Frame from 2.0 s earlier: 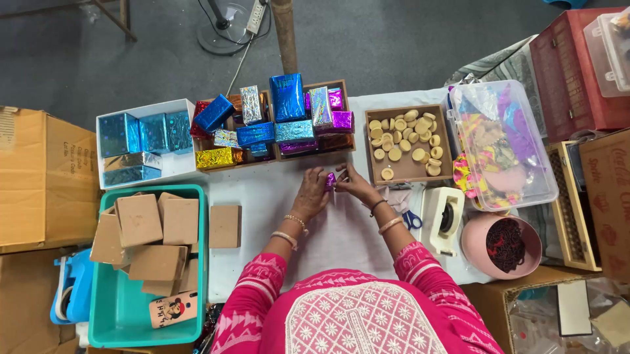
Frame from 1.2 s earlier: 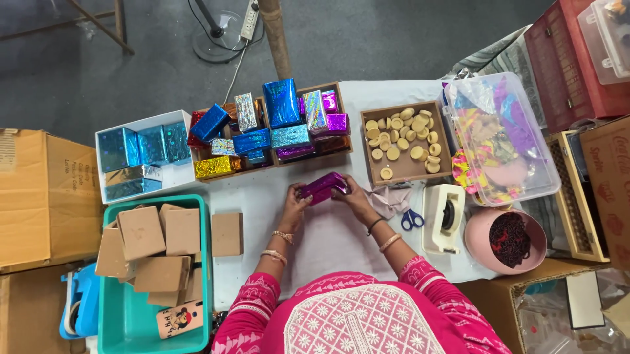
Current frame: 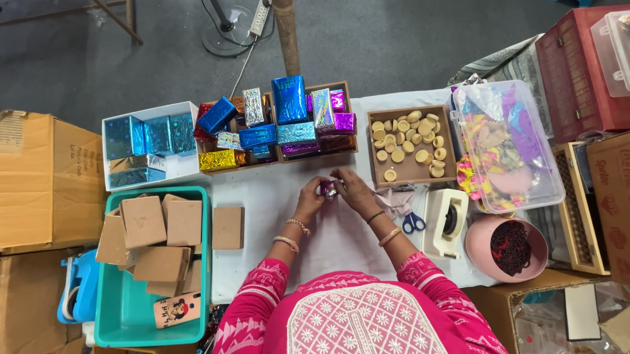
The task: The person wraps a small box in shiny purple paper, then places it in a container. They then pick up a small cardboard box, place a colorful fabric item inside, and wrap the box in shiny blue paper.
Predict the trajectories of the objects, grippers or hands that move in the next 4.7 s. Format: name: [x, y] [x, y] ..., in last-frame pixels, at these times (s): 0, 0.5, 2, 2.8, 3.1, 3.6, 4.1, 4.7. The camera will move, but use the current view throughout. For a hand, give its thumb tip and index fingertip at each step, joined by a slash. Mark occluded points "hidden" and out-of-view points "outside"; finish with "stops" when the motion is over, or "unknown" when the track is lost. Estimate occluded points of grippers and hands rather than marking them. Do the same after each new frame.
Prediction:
left hand: [323, 194]/[328, 180] [333, 194]/[328, 180] [330, 184]/[327, 181] [326, 178]/[324, 171] [326, 177]/[325, 170] [316, 182]/[330, 176] [321, 180]/[323, 178] [318, 185]/[315, 176]
right hand: [333, 180]/[335, 174] [333, 175]/[331, 170] [331, 200]/[333, 193] [332, 199]/[329, 187] [332, 199]/[329, 184] [333, 196]/[330, 185] [334, 197]/[330, 184] [334, 198]/[325, 180]

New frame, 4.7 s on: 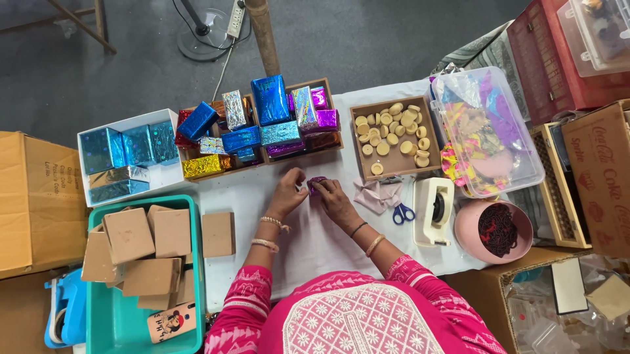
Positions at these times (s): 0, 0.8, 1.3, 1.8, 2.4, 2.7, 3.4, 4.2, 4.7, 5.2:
left hand: [305, 186]/[302, 178] [313, 188]/[309, 183] [316, 189]/[316, 178] [316, 191]/[321, 183] [316, 187]/[315, 176] [314, 185]/[309, 172] [317, 188]/[316, 182] [313, 195]/[317, 183] stops
right hand: [323, 198]/[312, 180] [318, 196]/[313, 181] [327, 187]/[337, 174] [325, 180]/[331, 173] [321, 188]/[317, 174] [321, 184]/[320, 171] [320, 184]/[320, 169] [319, 176]/[319, 172] [319, 178]/[316, 172] [322, 184]/[319, 179]

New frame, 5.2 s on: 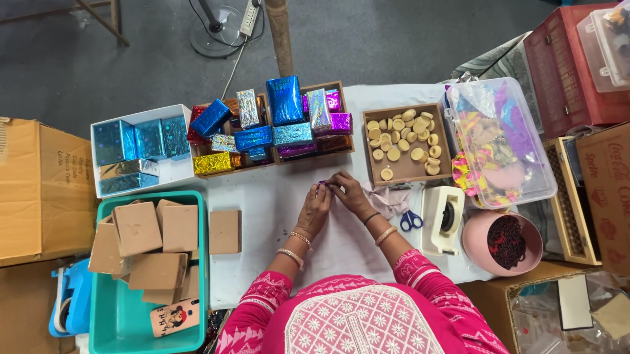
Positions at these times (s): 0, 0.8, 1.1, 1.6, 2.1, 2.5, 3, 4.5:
right hand: [331, 185]/[328, 180] [331, 195]/[326, 185] [335, 195]/[327, 188] [337, 198]/[335, 192] [425, 229]/[426, 222] [458, 233]/[458, 232] [450, 233]/[452, 234] [446, 249]/[447, 251]

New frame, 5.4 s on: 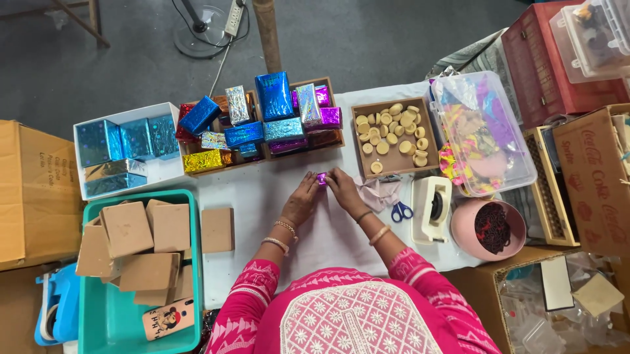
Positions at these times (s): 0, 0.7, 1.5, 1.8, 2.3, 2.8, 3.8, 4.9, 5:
small box wrapped in shiny purple paper: [321, 180] [319, 181] [321, 181] [319, 192] [300, 204] [292, 206] [277, 208] [275, 172] [269, 150]
left hand: [312, 196]/[318, 178] [316, 192]/[318, 180] [317, 192]/[318, 173] [315, 199]/[318, 185] [291, 223]/[284, 203] [289, 223]/[279, 206] [278, 225]/[263, 208] [275, 192]/[263, 169] [270, 169]/[256, 146]
right hand: [326, 176]/[331, 175] [319, 178]/[324, 170] [349, 211]/[353, 206] [351, 221]/[350, 213] [352, 221]/[353, 214] [352, 221]/[352, 214] [354, 224]/[354, 217] [357, 226]/[358, 222] [356, 227]/[358, 224]

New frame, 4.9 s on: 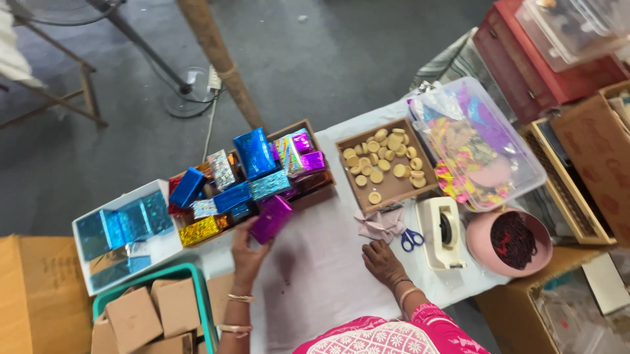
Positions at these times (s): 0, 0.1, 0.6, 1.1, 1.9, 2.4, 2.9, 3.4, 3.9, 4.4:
small box wrapped in shiny purple paper: [271, 219] [261, 200] [278, 119] [289, 135] [292, 135] [286, 133] stops
left hand: [274, 239]/[258, 218] [265, 219]/[246, 199] [269, 135]/[267, 111] [272, 143]/[275, 133] [285, 132]/[300, 125] [272, 127]/[274, 121] [318, 319]/[320, 296] [297, 353]/[297, 345] outside outside

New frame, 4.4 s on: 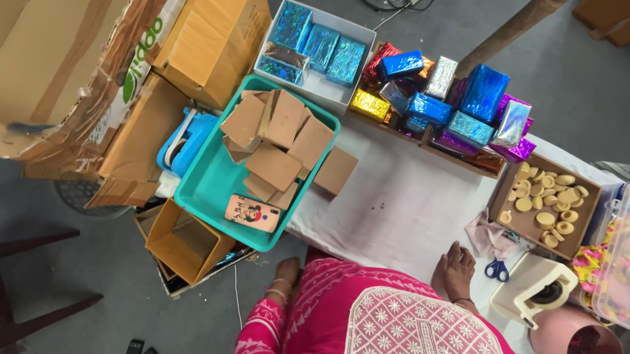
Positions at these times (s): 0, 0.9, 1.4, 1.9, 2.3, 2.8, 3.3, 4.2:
small brown cardboard box: [336, 170] [336, 170] [336, 170] [336, 170] [336, 170] [339, 160] [417, 218] [431, 232]
left hand: [301, 262]/[300, 257] [202, 113]/[189, 95] [295, 169]/[273, 132] [293, 170]/[276, 134] [304, 159]/[288, 136] [342, 178]/[335, 149] [412, 230]/[411, 198] [404, 220]/[412, 212]
right hand: [442, 255]/[455, 240] [442, 255]/[454, 239] [436, 253]/[451, 237] [433, 252]/[449, 236] [433, 254]/[449, 238] [432, 255]/[448, 239] [422, 223]/[435, 204] [452, 247]/[442, 214]

